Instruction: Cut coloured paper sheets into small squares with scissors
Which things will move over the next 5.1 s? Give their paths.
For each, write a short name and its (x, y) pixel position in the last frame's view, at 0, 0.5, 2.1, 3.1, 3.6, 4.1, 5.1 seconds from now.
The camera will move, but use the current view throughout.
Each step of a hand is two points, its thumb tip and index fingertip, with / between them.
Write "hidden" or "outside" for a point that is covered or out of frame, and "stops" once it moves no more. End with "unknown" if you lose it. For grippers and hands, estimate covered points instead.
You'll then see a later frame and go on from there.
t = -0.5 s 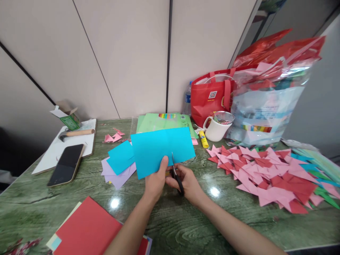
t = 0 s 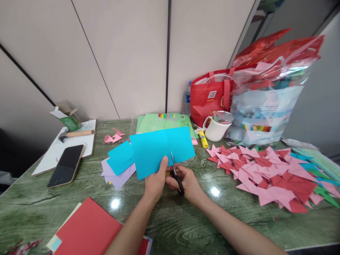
black-handled scissors: (176, 174) (177, 174) (178, 172) (180, 173) (179, 172) (180, 172) (208, 153)
large blue paper sheet: (163, 152) (164, 152) (165, 152) (170, 153) (169, 153) (168, 153) (173, 175)
right hand: (164, 181)/(167, 174) (165, 181)/(168, 172) (166, 178)/(170, 170) (166, 177)/(171, 177) (166, 177)/(172, 176) (166, 176)/(171, 177) (211, 145)/(199, 147)

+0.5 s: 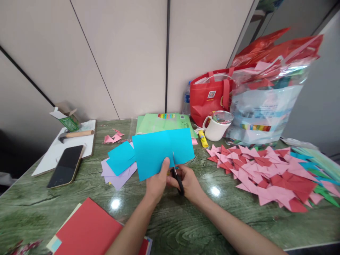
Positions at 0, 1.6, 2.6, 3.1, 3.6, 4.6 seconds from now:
black-handled scissors: (176, 174) (177, 172) (179, 173) (179, 172) (180, 172) (208, 153)
large blue paper sheet: (164, 152) (165, 152) (169, 153) (168, 153) (167, 153) (172, 175)
right hand: (164, 181)/(167, 172) (166, 178)/(170, 170) (165, 177)/(171, 177) (166, 177)/(172, 176) (166, 176)/(171, 177) (210, 144)/(198, 147)

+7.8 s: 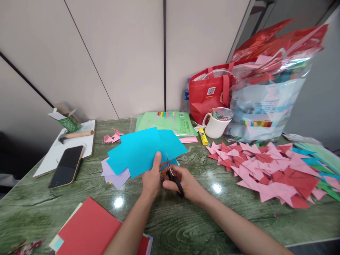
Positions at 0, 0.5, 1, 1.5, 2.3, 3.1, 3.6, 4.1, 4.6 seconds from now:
large blue paper sheet: (152, 150) (152, 151) (153, 151) (153, 151) (155, 151) (157, 152) (158, 152) stops
right hand: (165, 187)/(164, 177) (164, 186)/(164, 177) (162, 183)/(165, 179) (162, 182)/(166, 180) (162, 185)/(164, 175) (163, 182)/(165, 173) stops

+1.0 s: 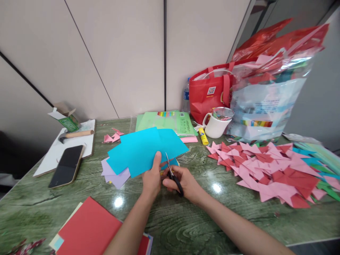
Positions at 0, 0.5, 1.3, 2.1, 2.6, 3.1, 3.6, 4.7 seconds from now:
large blue paper sheet: (153, 150) (153, 150) (155, 151) (157, 151) (158, 152) (159, 151) (161, 152) (162, 152)
right hand: (162, 182)/(165, 178) (162, 181)/(166, 180) (163, 184)/(164, 175) (163, 182)/(165, 173) (163, 181)/(166, 174) (163, 179)/(166, 175) (164, 179)/(170, 173) (165, 178)/(171, 175)

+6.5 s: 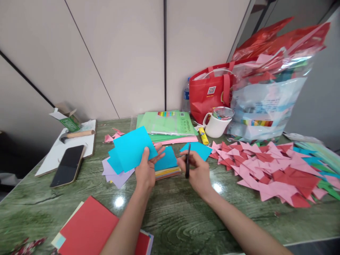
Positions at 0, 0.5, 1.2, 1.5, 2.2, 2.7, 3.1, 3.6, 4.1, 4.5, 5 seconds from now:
black-handled scissors: (188, 161) (189, 159) (202, 150) (200, 152) (201, 149) (201, 150) (185, 161) (186, 165) stops
large blue paper sheet: (134, 148) (122, 155) stops
small blue paper square: (199, 150) (196, 148) (174, 153) (163, 153) (171, 160) (169, 159) (163, 152) (165, 154) stops
left hand: (150, 147)/(155, 144) (132, 148)/(136, 147) (170, 158)/(162, 146) (160, 152)/(158, 153) (165, 154)/(165, 152) (163, 153)/(163, 154) (156, 149)/(156, 148) (158, 151)/(158, 150) stops
right hand: (178, 161)/(180, 157) (194, 158)/(193, 155) (191, 148)/(198, 149) (188, 151)/(193, 147) (187, 152)/(194, 145) (187, 152)/(192, 146) (173, 169)/(174, 158) (172, 175)/(173, 160) (172, 172)/(173, 159) stops

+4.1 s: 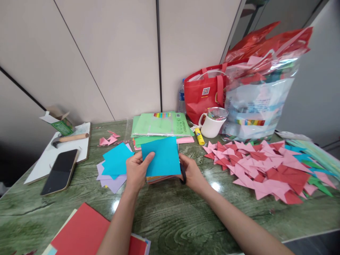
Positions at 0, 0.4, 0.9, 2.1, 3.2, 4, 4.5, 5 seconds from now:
right hand: (168, 174)/(169, 161) (168, 174)/(169, 163) (169, 172)/(170, 163) (169, 170)/(172, 164) (168, 174)/(170, 163) (169, 170)/(174, 166) (168, 171)/(171, 162) (169, 171)/(172, 163)

